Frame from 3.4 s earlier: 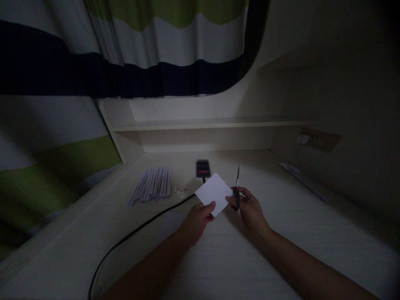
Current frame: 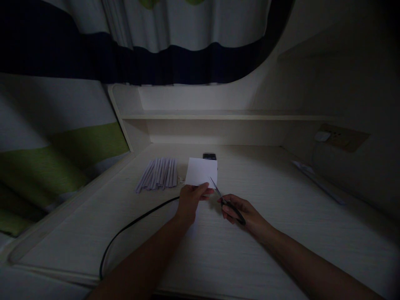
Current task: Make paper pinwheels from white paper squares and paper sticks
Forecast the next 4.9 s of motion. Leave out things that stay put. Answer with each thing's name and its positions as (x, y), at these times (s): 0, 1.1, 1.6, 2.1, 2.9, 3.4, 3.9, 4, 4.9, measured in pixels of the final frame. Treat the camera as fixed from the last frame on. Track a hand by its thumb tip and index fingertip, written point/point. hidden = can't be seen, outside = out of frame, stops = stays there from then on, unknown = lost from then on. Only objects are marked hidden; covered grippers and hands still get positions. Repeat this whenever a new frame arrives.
white paper square: (202, 173) (204, 173) (204, 173) (202, 175) (225, 203) (225, 186) (202, 171) (200, 170) (203, 172)
black-handled scissors: (224, 201) (224, 200) (224, 200) (222, 201) (245, 190) (251, 187) (230, 198) (227, 201) (225, 204)
left hand: (209, 183)/(211, 187) (210, 185)/(212, 188) (211, 185)/(212, 188) (203, 181)/(201, 183) (220, 202)/(221, 201) (229, 200)/(230, 195) (210, 185)/(210, 184) (209, 184)/(208, 182) (212, 185)/(212, 188)
right hand: (222, 207)/(219, 203) (222, 208)/(220, 202) (222, 208)/(221, 202) (220, 211)/(219, 203) (235, 199)/(238, 190) (240, 189)/(245, 186) (225, 204)/(221, 197) (223, 210)/(219, 202) (220, 212)/(217, 207)

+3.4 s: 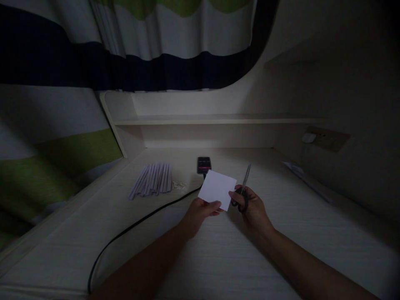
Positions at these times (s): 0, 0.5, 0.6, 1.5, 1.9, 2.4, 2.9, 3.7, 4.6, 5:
white paper square: (217, 190) (195, 176) (193, 175) (196, 177) (196, 177) (196, 177) (199, 179) (199, 180) (199, 179) (196, 179)
black-handled scissors: (242, 190) (222, 202) (220, 205) (217, 208) (217, 209) (217, 208) (218, 207) (218, 207) (219, 206) (217, 209)
left hand: (221, 204)/(222, 199) (202, 189)/(203, 189) (201, 188)/(200, 186) (204, 190)/(204, 192) (204, 191)/(204, 192) (204, 190)/(205, 191) (206, 192)/(207, 194) (207, 193)/(208, 194) (207, 193)/(207, 191) (198, 186)/(198, 185)
right hand: (231, 193)/(236, 189) (217, 209)/(214, 201) (215, 214)/(212, 206) (212, 217)/(210, 212) (212, 216)/(210, 211) (212, 216)/(212, 212) (212, 216)/(212, 210) (212, 214)/(213, 211) (212, 214)/(215, 213) (212, 219)/(212, 213)

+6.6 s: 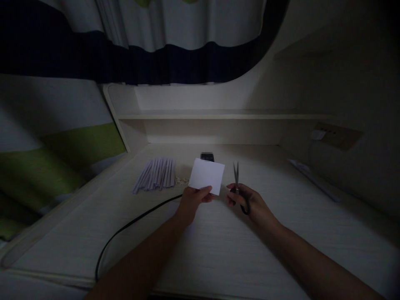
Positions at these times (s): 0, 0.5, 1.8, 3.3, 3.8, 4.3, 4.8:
white paper square: (207, 177) (200, 172) (202, 174) (202, 174) (204, 175) (205, 175) (194, 172)
black-handled scissors: (238, 190) (225, 203) (224, 204) (224, 203) (225, 203) (226, 203) (226, 210)
left hand: (213, 188)/(213, 191) (209, 185)/(210, 187) (211, 188)/(211, 190) (211, 188)/(211, 191) (214, 191)/(213, 191) (215, 190)/(214, 190) (202, 182)/(202, 181)
right hand: (230, 194)/(228, 188) (220, 213)/(217, 206) (219, 214)/(217, 207) (218, 211)/(219, 208) (219, 211)/(219, 207) (219, 210)/(221, 208) (218, 217)/(218, 209)

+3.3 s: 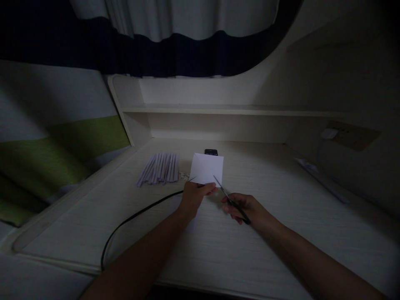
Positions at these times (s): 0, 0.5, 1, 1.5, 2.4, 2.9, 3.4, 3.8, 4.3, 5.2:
white paper square: (207, 169) (210, 171) (210, 171) (199, 168) (231, 185) (210, 169) (205, 168) (207, 169) (208, 169) (211, 170)
black-handled scissors: (229, 200) (230, 200) (231, 200) (230, 207) (260, 179) (245, 188) (232, 201) stops
left hand: (216, 184)/(216, 187) (220, 187)/(218, 187) (220, 187)/(219, 186) (208, 177)/(207, 177) (221, 187)/(225, 182) (216, 183)/(216, 187) (215, 182)/(215, 183) (216, 183)/(217, 184) (216, 183)/(217, 186) (219, 186)/(220, 187)
right hand: (223, 208)/(223, 205) (224, 207)/(223, 204) (224, 207)/(226, 205) (223, 213)/(222, 206) (246, 187)/(249, 177) (236, 192)/(234, 185) (224, 209)/(223, 203) stops

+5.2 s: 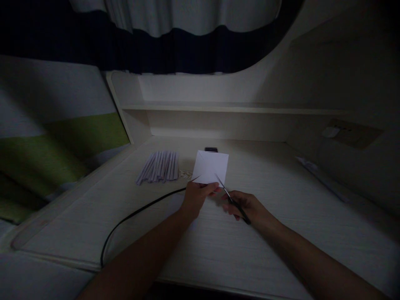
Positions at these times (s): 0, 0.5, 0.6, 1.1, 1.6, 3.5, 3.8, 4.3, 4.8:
white paper square: (211, 168) (211, 168) (211, 168) (211, 169) (208, 176) (184, 167) (189, 170) (201, 174) (225, 193)
black-handled scissors: (231, 199) (231, 199) (231, 199) (233, 199) (237, 204) (222, 208) (212, 211) stops
left hand: (219, 184)/(220, 185) (220, 185)/(219, 186) (220, 185)/(219, 185) (219, 183)/(218, 182) (206, 177)/(208, 174) (186, 168)/(182, 165) (191, 170)/(188, 166) (203, 176)/(200, 169) (225, 194)/(227, 189)
right hand: (222, 206)/(223, 201) (223, 205)/(225, 204) (223, 205)/(226, 205) (224, 205)/(229, 205) (227, 208)/(231, 210) (221, 215)/(220, 215) (215, 221)/(211, 224) (228, 196)/(223, 199) (242, 185)/(241, 185)

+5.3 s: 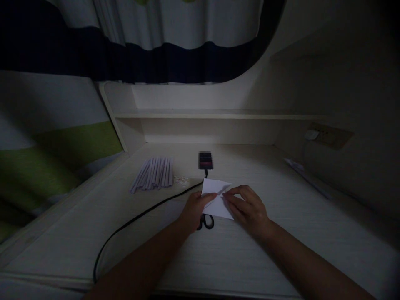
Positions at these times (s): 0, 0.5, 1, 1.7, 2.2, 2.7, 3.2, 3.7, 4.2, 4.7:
white paper square: (218, 198) (218, 198) (218, 198) (219, 199) (221, 203) (222, 197) (221, 197) (223, 207) (219, 210) (219, 211)
left hand: (218, 195)/(221, 194) (219, 197)/(222, 195) (220, 199)/(221, 194) (220, 202)/(220, 197) (221, 205)/(221, 198) (221, 199)/(219, 191) (220, 198)/(217, 189) (222, 210)/(220, 199) stops
right hand: (230, 203)/(223, 197) (228, 205)/(219, 198) (229, 206)/(219, 199) (225, 195)/(228, 199) (223, 203)/(226, 202) (225, 196)/(231, 198) (226, 195)/(228, 197) (229, 192)/(229, 193) (231, 208)/(221, 205) (228, 210)/(221, 208)

